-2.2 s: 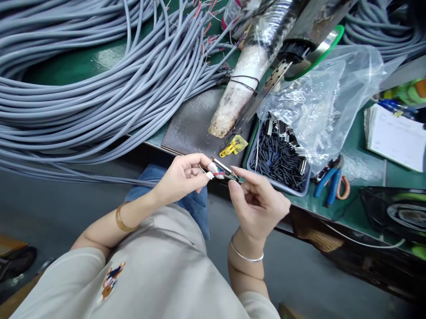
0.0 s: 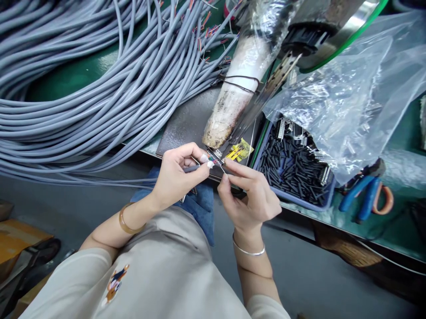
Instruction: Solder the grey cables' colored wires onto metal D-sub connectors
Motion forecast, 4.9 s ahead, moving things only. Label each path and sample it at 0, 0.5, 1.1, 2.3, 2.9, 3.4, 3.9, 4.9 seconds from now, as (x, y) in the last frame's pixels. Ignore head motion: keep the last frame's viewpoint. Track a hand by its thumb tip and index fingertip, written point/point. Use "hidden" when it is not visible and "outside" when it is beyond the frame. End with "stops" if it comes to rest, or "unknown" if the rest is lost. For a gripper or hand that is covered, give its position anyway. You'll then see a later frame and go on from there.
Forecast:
metal D-sub connector: (216, 158) (215, 157) (217, 156) (219, 155) (217, 163) (237, 186) (215, 193) (221, 192)
grey cable with colored wires: (193, 167) (192, 167) (193, 166) (195, 165) (196, 175) (202, 190) (185, 192) (192, 189)
thin solder wire: hidden hidden hidden hidden hidden (257, 157) (277, 181) hidden
left hand: (214, 164)/(205, 167) (212, 162)/(204, 166) (215, 161)/(207, 166) (210, 163)/(211, 170) (212, 174)/(213, 180) (211, 196)/(210, 178) (201, 198)/(205, 197) (207, 203)/(207, 200)
right hand: (221, 173)/(223, 180) (223, 169)/(224, 173) (222, 168)/(225, 173) (221, 165)/(225, 169) (223, 175)/(226, 179) (237, 189)/(242, 199) (272, 230)/(260, 212) (284, 160)/(284, 161)

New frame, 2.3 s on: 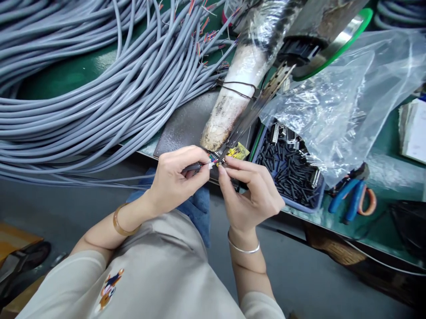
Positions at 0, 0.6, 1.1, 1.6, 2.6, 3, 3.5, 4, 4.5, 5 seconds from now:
metal D-sub connector: (216, 158) (214, 166) (233, 188) (212, 195) (219, 195) (218, 181) (222, 183) (220, 186) (216, 176) (214, 165)
grey cable with colored wires: (193, 167) (193, 178) (199, 192) (183, 194) (190, 191) (194, 182) (197, 187) (197, 194) (192, 184) (188, 176)
thin solder wire: hidden hidden (253, 160) (272, 184) hidden hidden (243, 158) (238, 173) (240, 158) (239, 154)
black heat-shrink sleeve: hidden hidden hidden hidden (281, 164) (304, 177) (229, 185) (205, 196) hidden hidden
left hand: (208, 166)/(208, 173) (210, 176)/(210, 183) (208, 198)/(207, 180) (198, 200)/(203, 199) (205, 205)/(204, 202) (216, 191)/(209, 186) (216, 195)/(214, 191) (211, 198)/(213, 184) (214, 195)/(207, 187) (207, 175)/(208, 176)
right hand: (219, 167)/(222, 171) (220, 177)/(223, 182) (234, 191)/(238, 202) (267, 232)/(256, 214) (278, 163)/(278, 164) (318, 173)/(313, 173) (235, 181)/(227, 186) (205, 196)/(206, 194) (222, 187)/(224, 192) (218, 181)/(221, 184)

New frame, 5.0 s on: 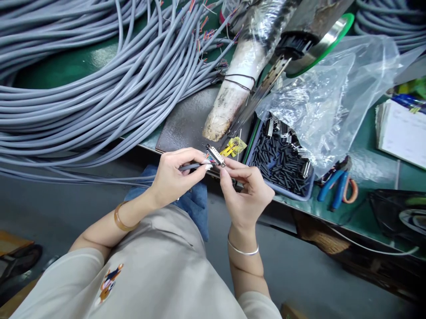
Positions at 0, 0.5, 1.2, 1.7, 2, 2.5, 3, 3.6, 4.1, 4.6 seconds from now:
metal D-sub connector: (216, 156) (216, 159) (217, 150) (218, 148) (218, 149) (214, 150) (216, 158) (219, 186) (212, 189) (214, 185)
grey cable with colored wires: (191, 167) (192, 166) (194, 157) (194, 157) (193, 158) (192, 159) (195, 166) (189, 186) (187, 186) (183, 189)
thin solder wire: (240, 144) (241, 148) (242, 141) (238, 143) (240, 144) (238, 144) (240, 145) (236, 151) stops
left hand: (210, 166)/(210, 167) (211, 169)/(206, 168) (207, 155)/(210, 158) (210, 155)/(211, 159) (210, 157)/(211, 160) (207, 159)/(209, 163) (210, 167)/(212, 169) (216, 187)/(215, 186) (206, 185)/(206, 188) (196, 190)/(195, 191)
right hand: (220, 171)/(223, 174) (227, 175)/(232, 176) (223, 167)/(226, 169) (222, 162)/(224, 161) (221, 161)/(223, 163) (219, 162)/(220, 166) (219, 171)/(220, 175) (224, 178)/(227, 185) (215, 181)/(219, 188) (218, 178)/(222, 184)

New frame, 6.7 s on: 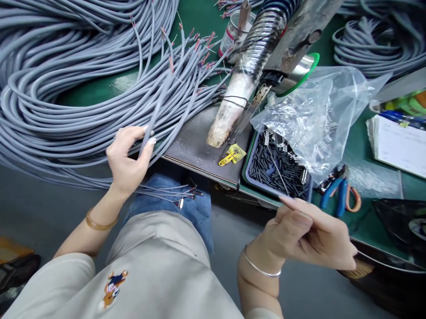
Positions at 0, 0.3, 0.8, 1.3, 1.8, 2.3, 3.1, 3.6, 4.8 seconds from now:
grey cable with colored wires: (152, 122) (238, 211) (205, 179) (201, 183) (202, 180) (202, 182) stops
thin solder wire: (278, 173) (288, 174) (245, 155) (241, 150) (241, 151) (240, 152) (239, 154) (235, 155) (233, 163)
left hand: (154, 140)/(154, 133) (247, 229)/(251, 218) (216, 183)/(214, 172) (216, 185)/(217, 187) (214, 182)/(211, 185) (214, 184)/(213, 186) (214, 185)/(214, 188) (218, 187)/(213, 187) (211, 186)/(215, 186)
right hand: (278, 204)/(265, 188) (361, 227)/(332, 196) (238, 183)/(231, 180) (221, 178)/(218, 180) (220, 179)/(216, 181) (220, 177)/(219, 181) (218, 180)/(219, 185) (219, 179)/(216, 178) (217, 187)/(216, 187)

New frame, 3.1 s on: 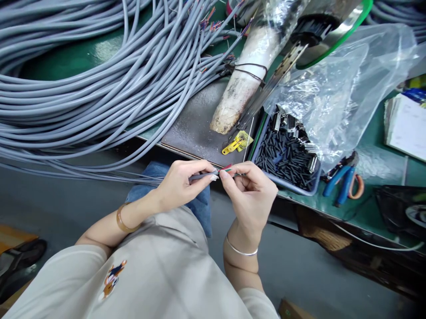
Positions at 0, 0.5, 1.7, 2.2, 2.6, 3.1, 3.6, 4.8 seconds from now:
grey cable with colored wires: (202, 175) (205, 175) (204, 177) (203, 178) (205, 179) (210, 182) (207, 177) (203, 169)
thin solder wire: (248, 141) (243, 143) (240, 152) (241, 151) (246, 147) (249, 146) (236, 153) (242, 152)
left hand: (218, 177)/(217, 180) (223, 180)/(217, 179) (214, 178)/(218, 178) (213, 180)/(219, 179) (212, 180)/(218, 180) (215, 184)/(220, 186) (223, 178)/(220, 181) (225, 175)/(209, 175)
right hand: (222, 171)/(223, 176) (223, 170)/(220, 169) (220, 178)/(220, 179) (221, 179)/(221, 178) (223, 180)/(222, 180) (225, 179)/(225, 183) (223, 175)/(220, 178) (219, 180)/(215, 183)

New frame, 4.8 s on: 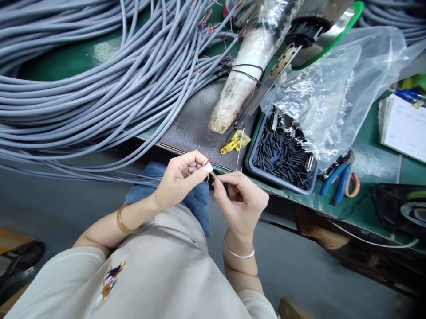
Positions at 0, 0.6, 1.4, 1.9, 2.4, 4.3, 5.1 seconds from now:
grey cable with colored wires: (202, 168) (204, 176) (196, 168) (195, 170) (195, 169) (193, 178) (191, 162)
thin solder wire: (240, 151) (240, 147) (235, 153) (232, 156) (232, 153) (291, 152) (290, 147)
left hand: (223, 174)/(208, 174) (226, 183)/(210, 182) (212, 168)/(199, 169) (215, 175)/(205, 172) (215, 173)/(203, 172) (215, 181)/(212, 185) (205, 163)/(199, 164)
right hand: (217, 179)/(214, 182) (217, 179)/(216, 182) (224, 181)/(227, 183) (227, 184)/(231, 183) (215, 183)/(214, 183) (283, 187)/(290, 173) (321, 162)/(317, 164)

